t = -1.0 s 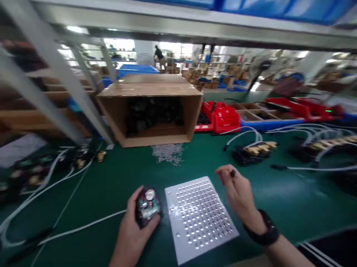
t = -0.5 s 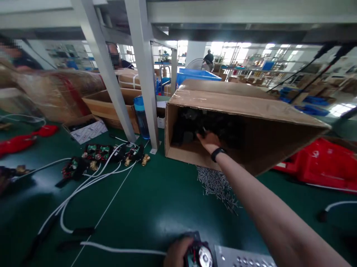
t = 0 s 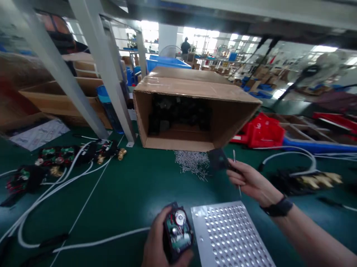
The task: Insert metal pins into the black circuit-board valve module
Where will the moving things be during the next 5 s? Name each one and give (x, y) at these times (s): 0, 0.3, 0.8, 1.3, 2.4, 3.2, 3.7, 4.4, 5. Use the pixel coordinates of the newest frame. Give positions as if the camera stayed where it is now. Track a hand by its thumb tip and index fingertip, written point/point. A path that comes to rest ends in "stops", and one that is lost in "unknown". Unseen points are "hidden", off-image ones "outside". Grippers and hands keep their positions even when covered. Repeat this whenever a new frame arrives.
black valve module with white cable: (179, 234) (178, 234) (178, 238) (183, 246) outside (198, 266) (178, 264) outside outside
black plastic cover: (218, 159) (317, 251) (289, 235) hidden outside outside (275, 244) (285, 257) (285, 257)
black tweezers: (237, 171) (319, 222) hidden hidden hidden hidden hidden hidden (209, 259)
right hand: (228, 160)/(232, 166) (296, 220)/(309, 237) (274, 225)/(284, 213) unknown

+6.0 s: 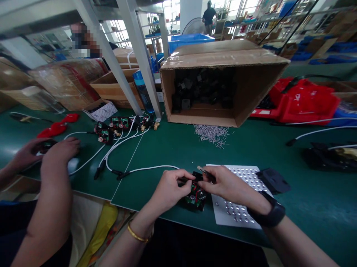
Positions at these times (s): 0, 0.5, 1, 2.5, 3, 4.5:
black valve module with white cable: (195, 194) (195, 192) (195, 185) (203, 182) (200, 185) (197, 176)
black plastic cover: (274, 180) (274, 180) hidden (209, 182) (204, 185) (198, 184)
black tweezers: (208, 174) (206, 172) (267, 165) (225, 187) (221, 188) (215, 179)
left hand: (192, 183)/(198, 181) (191, 178)/(195, 179) (201, 197)/(191, 169) (214, 198)/(200, 168) (198, 169)/(202, 170) (193, 183)/(187, 161)
right hand: (201, 184)/(209, 186) (200, 181)/(208, 183) (244, 164)/(246, 163) (211, 190)/(206, 176) (202, 192)/(202, 181) (202, 183)/(199, 169)

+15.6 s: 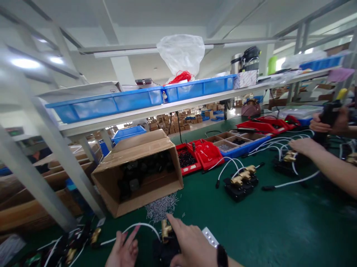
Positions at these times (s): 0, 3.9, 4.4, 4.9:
black valve module with white cable: (166, 245) (222, 195) stops
black tweezers: hidden (209, 245) (212, 246) (229, 225)
right hand: outside/(168, 217) (216, 251)/(213, 247) (217, 248)/(213, 249) (223, 216)/(223, 229)

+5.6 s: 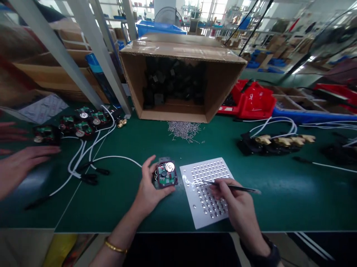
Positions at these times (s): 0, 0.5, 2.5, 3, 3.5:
black tweezers: (231, 187) (218, 170) (212, 170) (225, 171) (238, 170)
black valve module with white cable: (166, 174) (189, 195) hidden hidden (186, 170)
left hand: (172, 186)/(158, 162) (201, 211)/(203, 184) unknown
right hand: (218, 181)/(217, 180) (204, 165)/(204, 167) (201, 171)/(204, 169) (222, 165)/(215, 166) (230, 164)/(224, 165)

